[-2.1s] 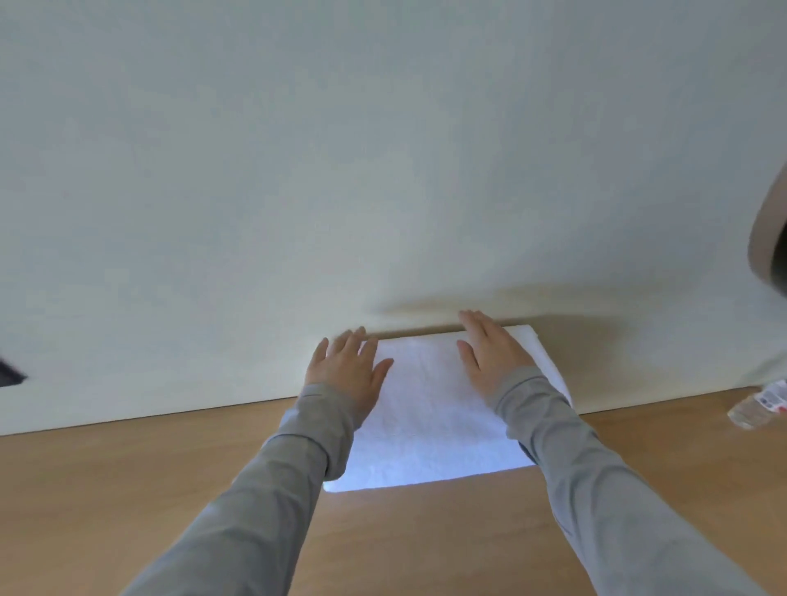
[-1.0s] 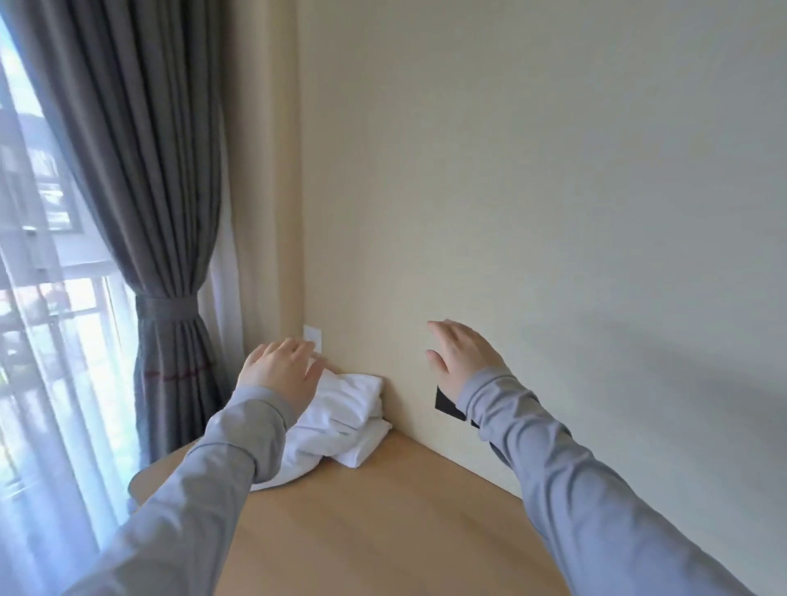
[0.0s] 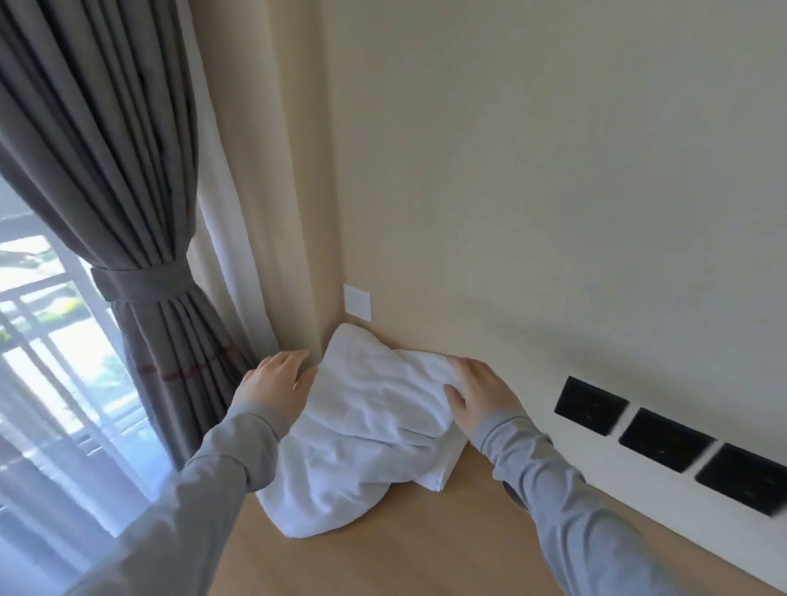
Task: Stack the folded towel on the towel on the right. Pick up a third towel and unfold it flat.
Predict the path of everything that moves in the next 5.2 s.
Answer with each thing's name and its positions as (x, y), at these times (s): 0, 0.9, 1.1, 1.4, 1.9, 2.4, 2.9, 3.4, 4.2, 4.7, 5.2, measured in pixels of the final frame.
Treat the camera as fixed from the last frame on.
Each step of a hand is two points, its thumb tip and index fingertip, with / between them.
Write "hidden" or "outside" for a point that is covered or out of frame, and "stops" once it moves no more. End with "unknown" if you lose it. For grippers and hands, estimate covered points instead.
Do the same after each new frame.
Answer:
white bath towel: (363, 424) (371, 443) (369, 442) (353, 432) (364, 375) (595, 438) outside outside outside outside outside
left hand: (309, 364)/(303, 347) (321, 390)/(304, 387) (324, 388)/(306, 396) (317, 379)/(305, 394) (308, 291)/(298, 306) (535, 254)/(507, 283) outside outside (662, 564)/(677, 520) outside outside
right hand: (445, 380)/(449, 351) (420, 429)/(430, 421) (411, 419)/(429, 431) (364, 389)/(389, 397) (420, 325)/(420, 320) outside outside outside outside outside outside

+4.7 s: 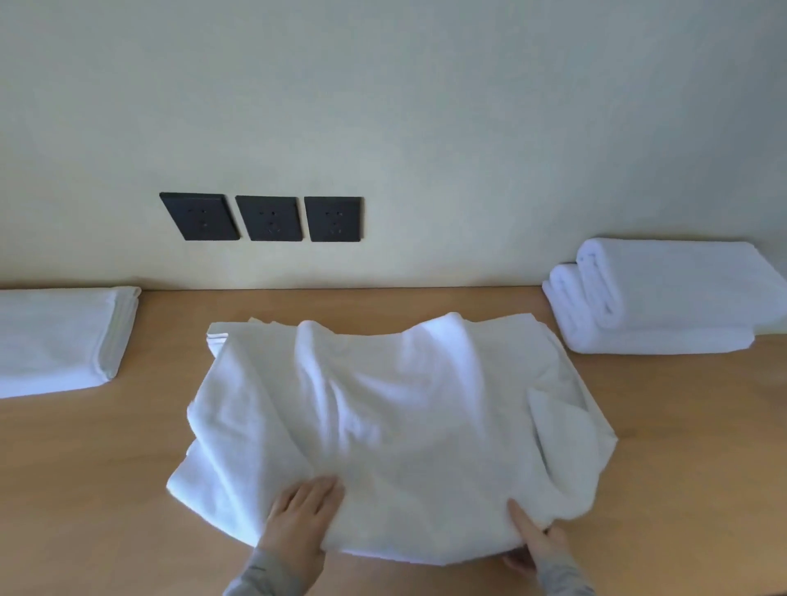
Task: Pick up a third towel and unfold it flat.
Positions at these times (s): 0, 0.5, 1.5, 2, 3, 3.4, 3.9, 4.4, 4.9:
white bath towel: (400, 436) (398, 431) (331, 365) (294, 391) (347, 366) (347, 383) (349, 387) (331, 401) (304, 399)
left hand: outside/(347, 511) (214, 445)/(188, 431) (182, 407)/(184, 414) (218, 342)/(219, 345) (239, 341)/(231, 315) (238, 359)/(229, 358) (184, 400)/(193, 413) (223, 439)/(216, 452) (160, 446)/(150, 437)
right hand: (503, 502)/(518, 520) (406, 415)/(402, 407) (210, 345)/(209, 338) (226, 323)/(226, 329) (248, 335)/(250, 336) (242, 359)/(242, 359) (255, 399)/(249, 404) (309, 356)/(291, 349) (291, 323)/(268, 314)

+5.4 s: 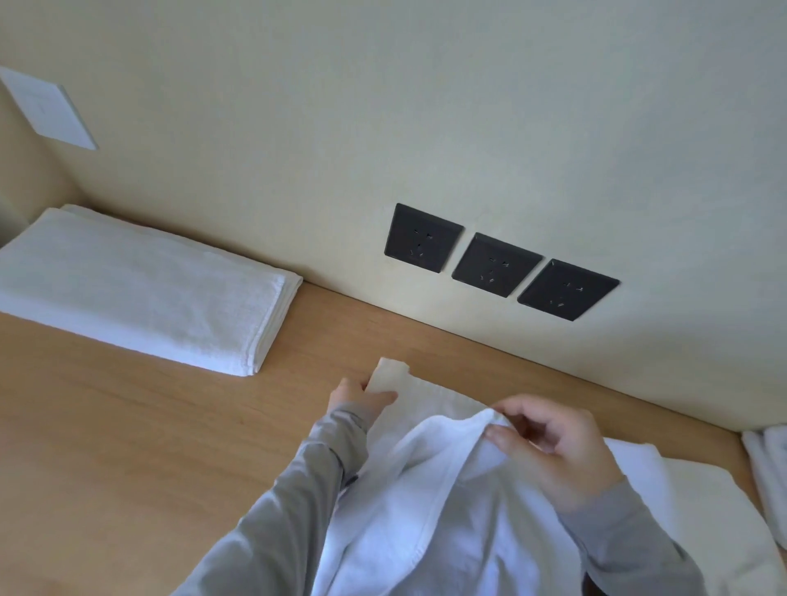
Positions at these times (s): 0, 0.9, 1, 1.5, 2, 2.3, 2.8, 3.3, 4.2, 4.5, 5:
white bath towel: (516, 510) (538, 559) (539, 561) (531, 582) (507, 577) (525, 581) (587, 582) outside outside outside outside
left hand: (392, 392)/(377, 385) (442, 450)/(464, 428) (445, 464)/(478, 436) (447, 486)/(479, 456) (388, 437)/(361, 409) (394, 436)/(391, 442) (503, 419)/(495, 430) (489, 430)/(513, 429) (392, 586)/(396, 552) outside/(354, 557) (364, 564)/(330, 531)
right hand: (480, 430)/(481, 430) (466, 468)/(480, 462) (467, 446)/(482, 444) (468, 453)/(474, 438) (487, 500)/(489, 507) (522, 533)/(521, 538) (525, 428)/(533, 422) (508, 439)/(516, 440) (737, 562)/(707, 533) (733, 552)/(708, 525) (745, 563)/(724, 536)

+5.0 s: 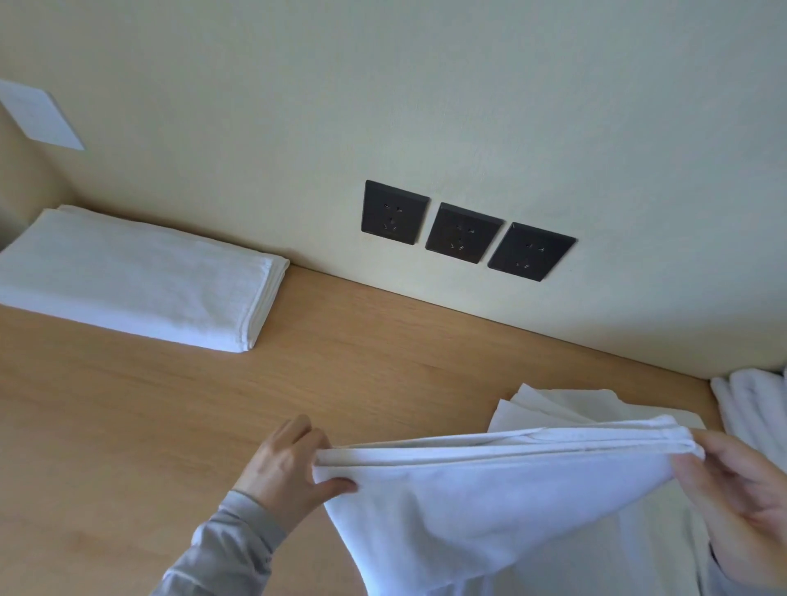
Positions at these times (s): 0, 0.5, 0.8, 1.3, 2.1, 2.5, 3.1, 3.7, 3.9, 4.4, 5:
white bath towel: (523, 504) (540, 505) (527, 505) (515, 480) outside hidden hidden hidden hidden hidden hidden
left hand: (357, 491)/(325, 467) (358, 550)/(371, 511) (354, 500)/(339, 473) (332, 430)/(304, 431) outside unknown
right hand: (671, 454)/(654, 433) (649, 429)/(629, 413) (648, 421)/(634, 409) (661, 374)/(649, 364) outside unknown

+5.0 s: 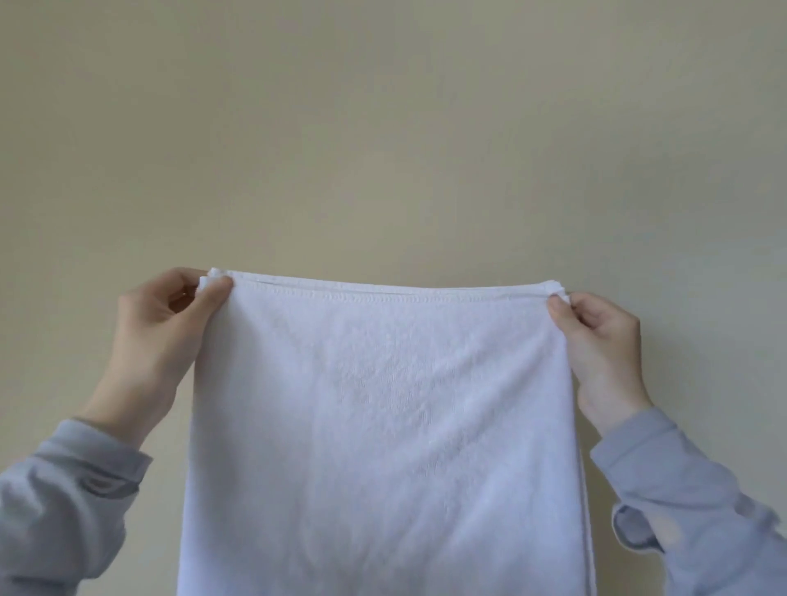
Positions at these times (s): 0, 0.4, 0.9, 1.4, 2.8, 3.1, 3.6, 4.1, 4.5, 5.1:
white bath towel: (387, 445) (527, 439) (504, 589) outside outside outside outside outside stops
left hand: (221, 267)/(231, 286) (393, 281)/(394, 304) (352, 590)/outside outside outside unknown
right hand: (551, 299)/(545, 313) (693, 269)/(691, 275) (505, 371)/(507, 381) outside outside outside outside outside outside outside

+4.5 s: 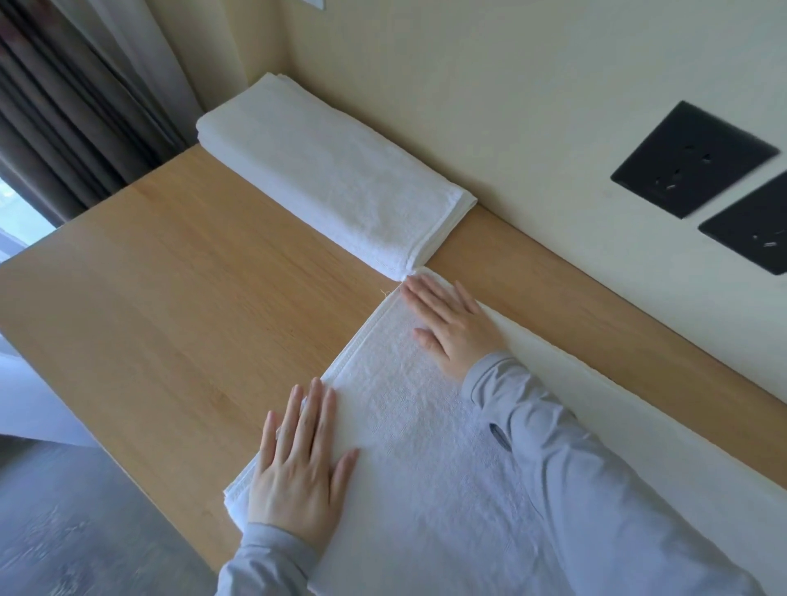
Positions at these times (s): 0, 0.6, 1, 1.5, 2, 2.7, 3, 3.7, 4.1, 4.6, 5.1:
white bath towel: (492, 473) (492, 473) (492, 473) (492, 473) (492, 473) (492, 473) (492, 473) (511, 501) (559, 547) outside outside
left hand: (350, 437)/(322, 395) (398, 442)/(367, 393) (450, 467)/(428, 416) (455, 478)/(431, 412) (584, 557)/(552, 477) outside/(677, 536) outside/(677, 536) outside/(672, 535) outside/(679, 533) outside/(682, 537) outside
right hand: (416, 328)/(405, 289) (550, 378)/(555, 339) (460, 507)/(460, 451) (768, 520)/outside outside outside outside outside outside outside outside

